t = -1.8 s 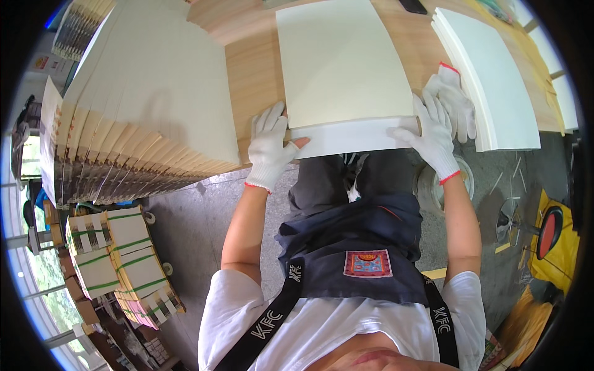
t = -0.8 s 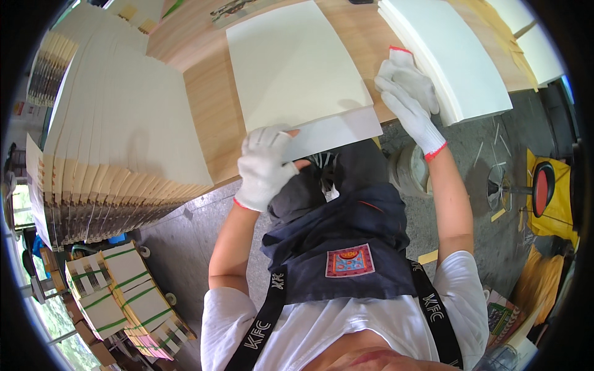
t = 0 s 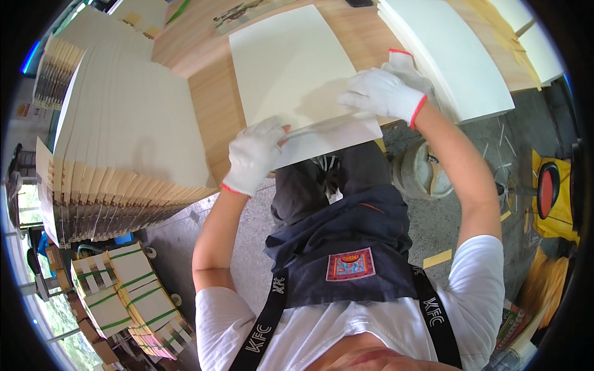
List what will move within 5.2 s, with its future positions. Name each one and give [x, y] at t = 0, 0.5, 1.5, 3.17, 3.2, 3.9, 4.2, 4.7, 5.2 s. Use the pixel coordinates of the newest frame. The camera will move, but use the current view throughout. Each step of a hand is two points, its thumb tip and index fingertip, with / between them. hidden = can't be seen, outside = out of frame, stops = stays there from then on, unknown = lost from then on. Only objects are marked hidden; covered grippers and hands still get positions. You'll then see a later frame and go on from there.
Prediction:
cream paper pad: [295, 70] [293, 66] [289, 63] [287, 57] [287, 59] [288, 57] [281, 51] outside [67, 105]
printed paper strip with white back: [320, 131] [308, 116] [304, 116] [301, 119] [307, 117] [307, 110] [294, 87] [187, 9] [60, 155]
printed paper strip with white back: hidden hidden hidden hidden hidden [327, 132] [313, 124] [254, 134] [254, 134]
spare white glove with red cuff: [408, 74] [408, 74] [408, 74] [376, 106] [383, 93] [403, 73] stops
left hand: [279, 144]/[283, 131] [279, 126]/[266, 126] [279, 124]/[303, 93] [310, 108]/[324, 102] [305, 107]/[324, 101] [259, 119]/[261, 116] [235, 99]/[244, 95] [78, 65]/[76, 34] [49, 217]/[59, 211]
right hand: [344, 107]/[354, 98] [341, 107]/[352, 100] [339, 102]/[349, 93] [382, 98]/[375, 91] [390, 91]/[383, 84] [371, 88]/[355, 77] [334, 45]/[323, 57] outside [83, 68]/[94, 58]

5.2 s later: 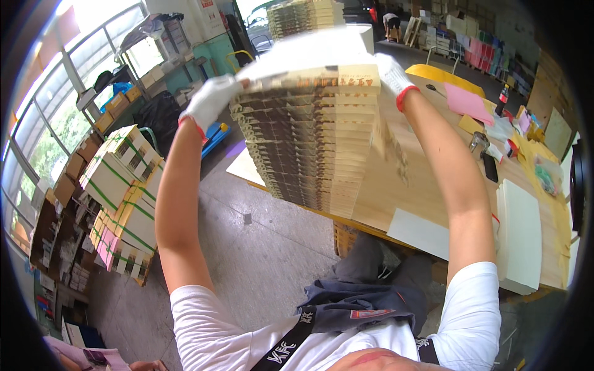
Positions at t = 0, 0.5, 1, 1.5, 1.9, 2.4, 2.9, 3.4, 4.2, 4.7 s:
cream paper pad: [311, 54] [330, 53] stops
printed paper strip with white back: [392, 150] [392, 150] [423, 210] [424, 153] [434, 182] [420, 243] [429, 234] [442, 239] [437, 236] [437, 236]
left hand: [239, 80]/[241, 90] [254, 104]/[233, 80] [414, 222]/[417, 212] [419, 167]/[420, 167] [418, 186]/[419, 181] [416, 206]/[417, 202] [405, 202]/[407, 195] [425, 251]/[432, 234] [510, 242]/[508, 248] [500, 253]/[498, 259]
right hand: [361, 59]/[365, 61] [386, 72]/[389, 81] [458, 200]/[453, 202] [459, 220]/[457, 215] [460, 218]/[472, 205] [470, 234]/[470, 231] [456, 244]/[465, 251] [476, 263]/[477, 256] [477, 304]/[474, 297] [501, 295]/[511, 285]

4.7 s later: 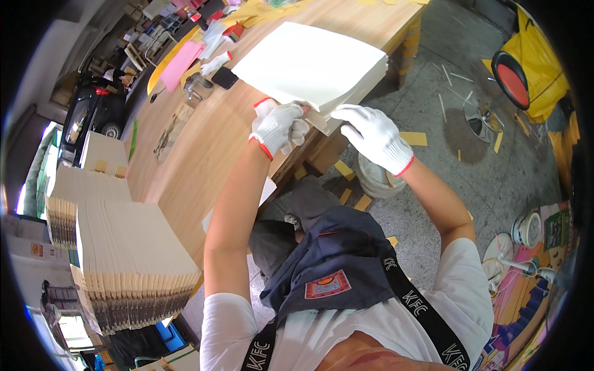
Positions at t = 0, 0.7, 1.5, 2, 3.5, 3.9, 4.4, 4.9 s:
cream paper pad: [311, 63] [309, 64] [217, 141] [207, 175] stops
printed paper strip with white back: [263, 190] [263, 190] [263, 190] [263, 190] [230, 219] stops
left hand: [297, 111]/[305, 114] [289, 98]/[295, 95] [182, 173]/[184, 160] [202, 216]/[205, 213] [228, 235]/[206, 224] stops
right hand: [345, 130]/[336, 113] [357, 101]/[353, 92] [279, 113]/[271, 117] [240, 155]/[248, 150] [266, 188]/[261, 153] stops

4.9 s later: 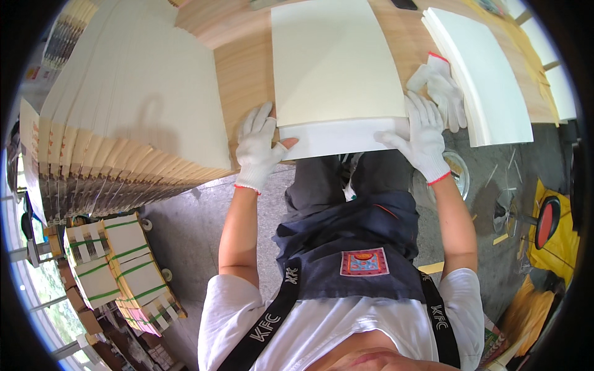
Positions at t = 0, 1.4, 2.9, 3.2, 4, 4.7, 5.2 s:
cream paper pad: [336, 61] [336, 61] [337, 55] [333, 51] [337, 43] stops
printed paper strip with white back: [343, 137] [345, 136] [346, 114] [343, 107] [341, 111] [334, 110] [343, 111]
spare white glove with red cuff: [440, 87] [440, 87] [440, 87] [440, 87] [440, 87] [369, 122] [285, 140]
left hand: [293, 142]/[275, 114] [286, 138]/[271, 114] [306, 111]/[302, 111] [304, 107]/[292, 103] [311, 103]/[367, 113] [313, 98]/[355, 96] [332, 106]/[361, 99]
right hand: [383, 136]/[410, 96] [390, 130]/[407, 94] [369, 103]/[397, 105] [372, 100]/[388, 99] [371, 98]/[380, 96] [374, 125]/[362, 115] [286, 130]/[272, 122]

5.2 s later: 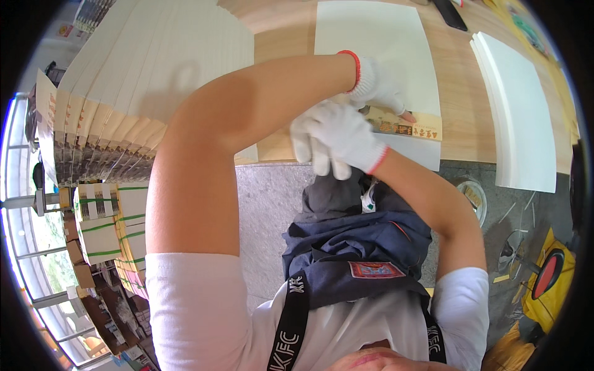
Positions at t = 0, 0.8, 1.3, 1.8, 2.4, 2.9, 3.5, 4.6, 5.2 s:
cream paper pad: [382, 51] [380, 57] [383, 51] [369, 29] hidden [90, 45] [94, 15] stops
printed paper strip with white back: [379, 122] [377, 119] [383, 111] [372, 93] [40, 110] [73, 91] [33, 125] stops
spare white glove with red cuff: [316, 141] [512, 144] stops
wooden glue brush: [470, 219] [470, 219] [470, 219] hidden hidden hidden hidden [464, 201] [484, 204]
left hand: [368, 115]/[398, 112] [335, 133]/[341, 128] [332, 94]/[335, 92] [307, 63]/[314, 58] [24, 153]/[32, 129] [62, 139]/[75, 130] [329, 149]/[331, 112] [488, 176]/[508, 164] [503, 140]/[501, 153]
right hand: [318, 130]/[305, 119] [435, 136]/[423, 118] [449, 94]/[442, 84] [445, 56]/[430, 49] unknown

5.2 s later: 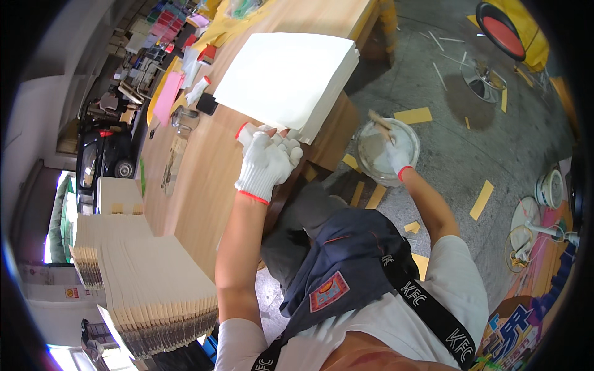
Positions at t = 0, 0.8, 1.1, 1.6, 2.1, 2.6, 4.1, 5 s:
cream paper pad: [283, 79] [284, 81] [285, 77] [284, 73] [287, 70] [267, 86] [223, 190] [223, 190]
wooden glue brush: [382, 128] [379, 146] [383, 153] [385, 156] [387, 158] [387, 158] hidden hidden
left hand: [269, 130]/[282, 132] [266, 129]/[280, 130] [262, 126]/[280, 126] [270, 108]/[284, 116] [274, 111]/[287, 117] [223, 129]/[230, 123] [241, 254]/[219, 248] [241, 253]/[219, 247]
right hand: [384, 140]/[389, 125] [382, 166]/[385, 152] [381, 163]/[382, 150] [319, 141]/[302, 129] [379, 42]/[368, 34] [307, 61]/[308, 68] [268, 198]/[259, 165] [265, 202]/[256, 164]

